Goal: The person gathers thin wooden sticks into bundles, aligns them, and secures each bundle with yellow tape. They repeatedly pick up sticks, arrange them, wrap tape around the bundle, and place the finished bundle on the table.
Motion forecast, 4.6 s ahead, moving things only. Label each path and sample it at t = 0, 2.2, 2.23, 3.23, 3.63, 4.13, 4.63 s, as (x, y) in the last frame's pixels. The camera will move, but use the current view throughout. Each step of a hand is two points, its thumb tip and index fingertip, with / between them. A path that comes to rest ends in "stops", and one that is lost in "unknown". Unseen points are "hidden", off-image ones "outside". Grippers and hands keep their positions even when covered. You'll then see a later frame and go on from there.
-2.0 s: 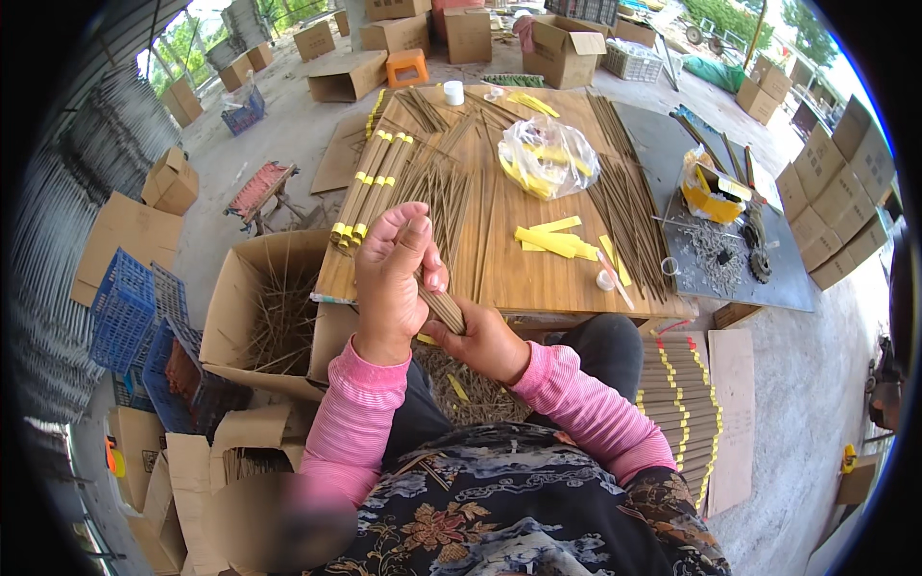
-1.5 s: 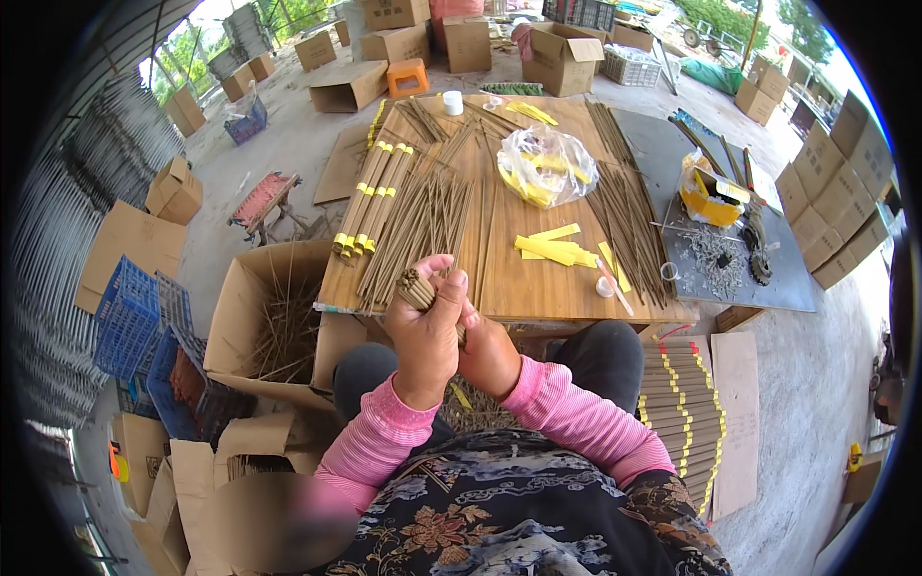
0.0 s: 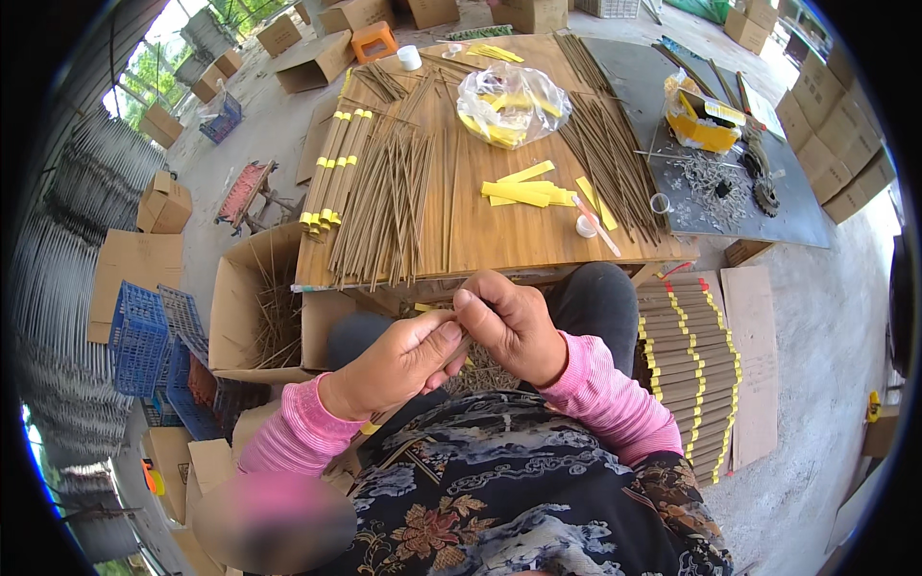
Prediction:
bundle of thin brown sticks: (411, 382) (381, 353) (380, 354) (395, 354) (390, 360) (396, 362) (397, 362)
yellow paper strip: hidden (468, 196) (463, 209) (409, 367) (403, 345) (410, 348) (412, 343)
left hand: (458, 324)/(472, 347) (392, 316)/(414, 329) (392, 317)/(414, 330) (396, 348)/(418, 351) (392, 350)/(417, 346) (393, 354)/(420, 337) (394, 345)/(426, 360)
right hand: (459, 308)/(466, 312) (460, 216)/(462, 206) (454, 224)/(456, 218) (416, 361)/(419, 364) (404, 350)/(422, 353) (413, 352)/(434, 358) (416, 354)/(438, 359)

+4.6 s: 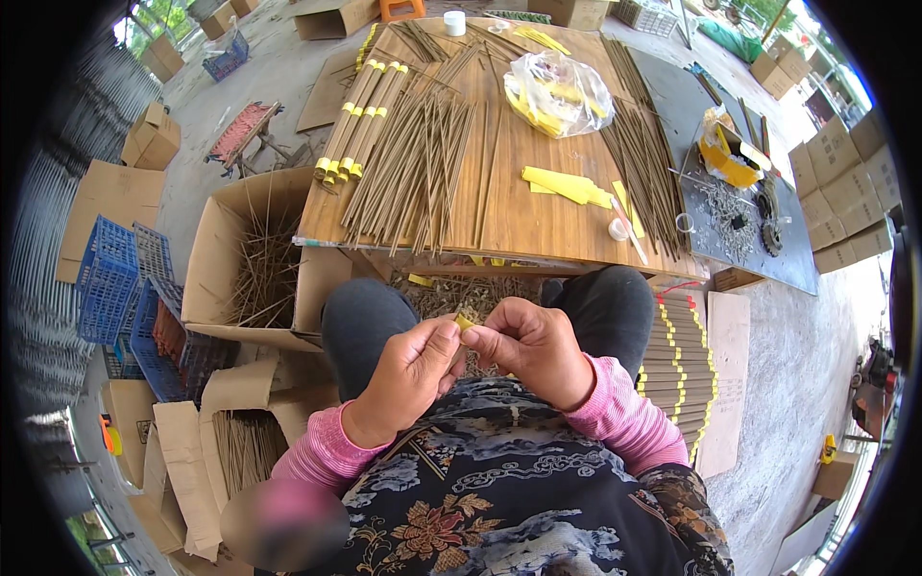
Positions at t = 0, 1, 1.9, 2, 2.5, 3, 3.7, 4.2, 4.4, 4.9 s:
bundle of thin brown sticks: (444, 343) (474, 357) (470, 403) (470, 400) (462, 403) (459, 394) (468, 377) (480, 399) (486, 400) (514, 393)
yellow paper strip: (464, 323) (456, 311) (514, 384) (518, 384) (513, 392) (488, 359) (478, 353) (495, 373) (501, 368) (533, 353)
left hand: (448, 324)/(474, 343) (481, 348)/(465, 284) (491, 362)/(488, 306) (485, 356)/(490, 307) (488, 344)/(507, 317) (481, 341)/(486, 303) (467, 355)/(471, 324) (478, 358)/(506, 353) (492, 360)/(515, 345) (530, 362)/(537, 366)
right hand: (470, 337)/(487, 343) (495, 352)/(481, 345) (527, 380)/(499, 365) (530, 381)/(497, 366) (533, 384)/(506, 372) (523, 405)/(519, 379) (494, 372)/(504, 362) (504, 393)/(511, 334) (511, 389)/(518, 319) (536, 390)/(541, 328)

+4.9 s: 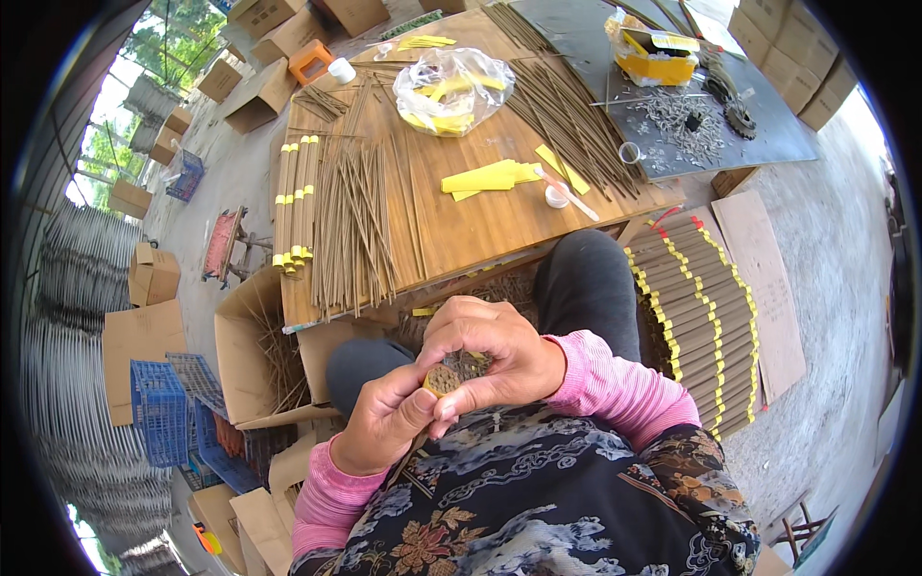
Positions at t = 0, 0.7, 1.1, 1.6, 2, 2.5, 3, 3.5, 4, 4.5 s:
bundle of thin brown sticks: (424, 429) (426, 338) (429, 315) (421, 311) (415, 315) (403, 356) (395, 374) (399, 373) (403, 372) (390, 352)
yellow paper strip: (434, 387) (408, 258) (415, 249) (407, 252) (385, 250) (358, 284) (337, 299) (342, 297) (353, 291) (323, 282)
flat wooden glue spatula: (569, 196) (553, 186) (576, 192) (574, 191) (576, 188) (418, 279) (382, 311) (381, 313) (378, 301) (513, 187)
left hand: (424, 400)/(458, 393) (380, 264)/(409, 245) (392, 256)/(418, 242) (382, 258)/(408, 240) (360, 261)/(388, 236) (330, 291)/(366, 261) (316, 301)/(349, 268) (321, 304)/(355, 272) (329, 303)/(357, 266) (303, 297)/(338, 266)
right hand: (446, 421)/(430, 363) (570, 203)/(579, 207) (594, 198)/(591, 197) (595, 193)/(599, 198) (602, 200)/(599, 207) (468, 281)/(452, 279) (431, 327)/(406, 298) (431, 332)/(404, 301) (429, 321)/(405, 289) (543, 218)/(539, 204)

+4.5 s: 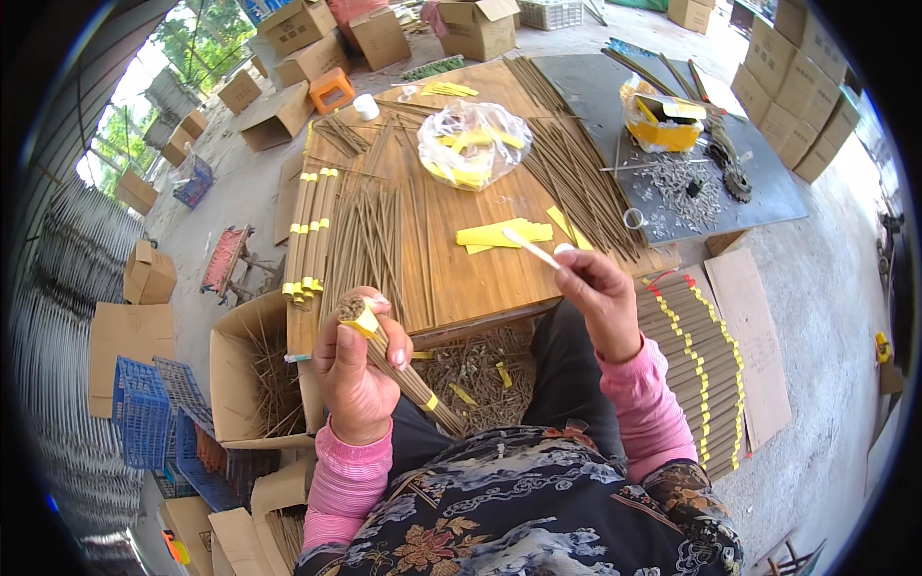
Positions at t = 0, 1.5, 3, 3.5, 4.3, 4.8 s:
bundle of thin brown sticks: (421, 393) (444, 437) (372, 384) (467, 362) (511, 311) (531, 314)
yellow paper strip: (363, 323) (441, 390) (270, 346) hidden hidden hidden
flat wooden glue spatula: (534, 251) (571, 274) stops
left hand: (343, 334)/(377, 309) (419, 397)/(463, 367) (283, 348)/(297, 333) (302, 303)/(316, 304) (422, 369)/(405, 337) (476, 422)/(471, 400)
right hand: (559, 281)/(555, 267) (451, 407)/(447, 358) (454, 367)/(433, 324) (428, 395)/(429, 303) (486, 284)/(475, 300) (477, 335)/(490, 348)

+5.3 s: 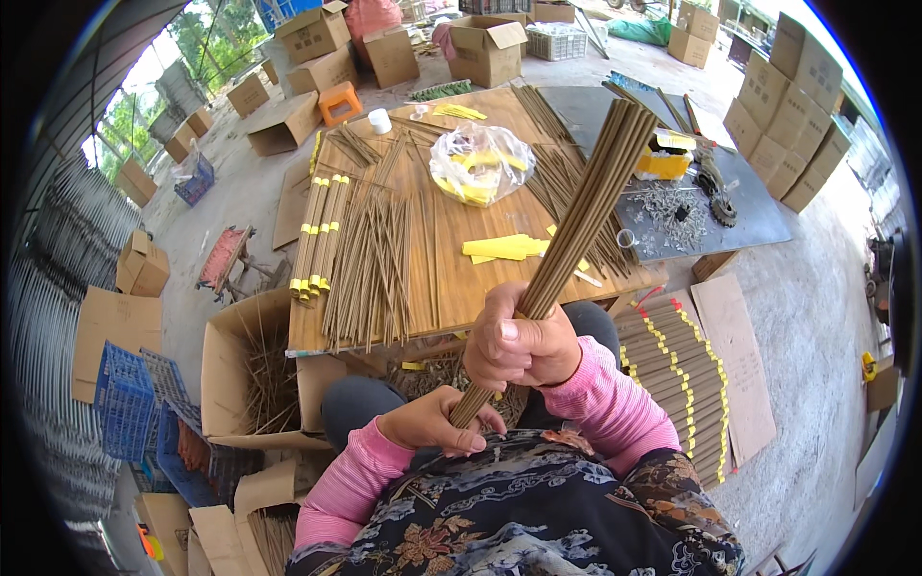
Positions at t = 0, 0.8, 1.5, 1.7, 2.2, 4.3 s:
bundle of thin brown sticks: (533, 305) (458, 320) (405, 361) (405, 362) (393, 346) (397, 409)
left hand: (484, 447)/(496, 435) (409, 356)/(387, 262) (344, 275)/(349, 255) (371, 288)/(372, 259) (422, 327)/(377, 291) (411, 357)/(427, 378)
right hand: (507, 323)/(509, 346) (427, 341)/(438, 347) (397, 378)/(402, 359) (389, 382)/(387, 363) (397, 356)/(394, 340) (482, 261)/(487, 248)

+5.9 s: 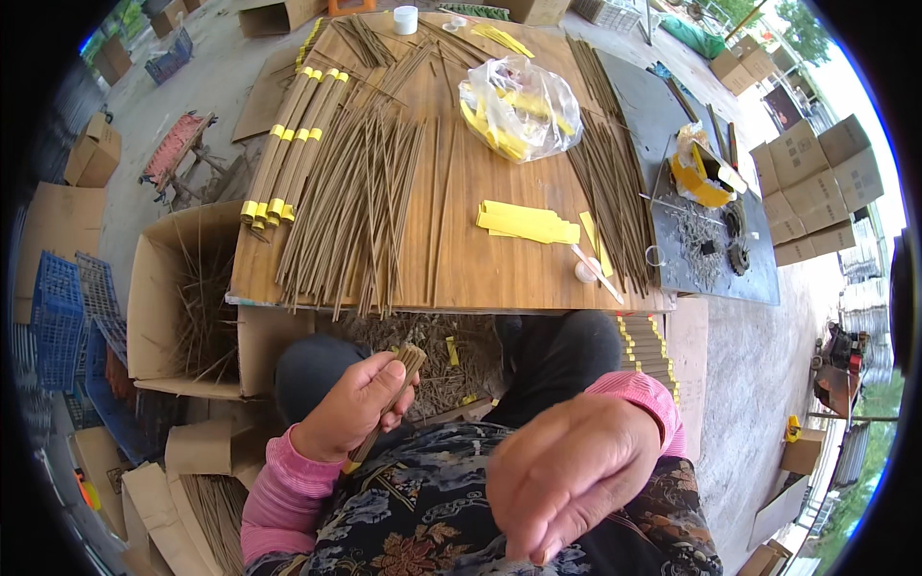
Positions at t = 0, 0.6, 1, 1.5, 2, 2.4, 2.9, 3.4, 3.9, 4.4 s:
bundle of thin brown sticks: hidden (369, 437) (369, 454) (374, 466) (399, 442) (404, 454) (413, 462) (417, 445) (439, 458) (461, 486)
yellow paper strip: hidden (514, 260) (505, 277) (506, 332) (431, 425) (435, 432) (478, 471) (444, 432) (429, 415) (455, 448)
yellow paper strip: hidden (514, 264) (508, 281) stops
right hand: (547, 533)/(515, 527) (479, 309)/(497, 261) (500, 308)/(495, 295) (503, 309)/(490, 295) (438, 438)/(446, 444) (438, 447)/(454, 449) (446, 460)/(462, 451) (444, 448)/(470, 424) (460, 464)/(463, 443) (482, 491)/(469, 465)

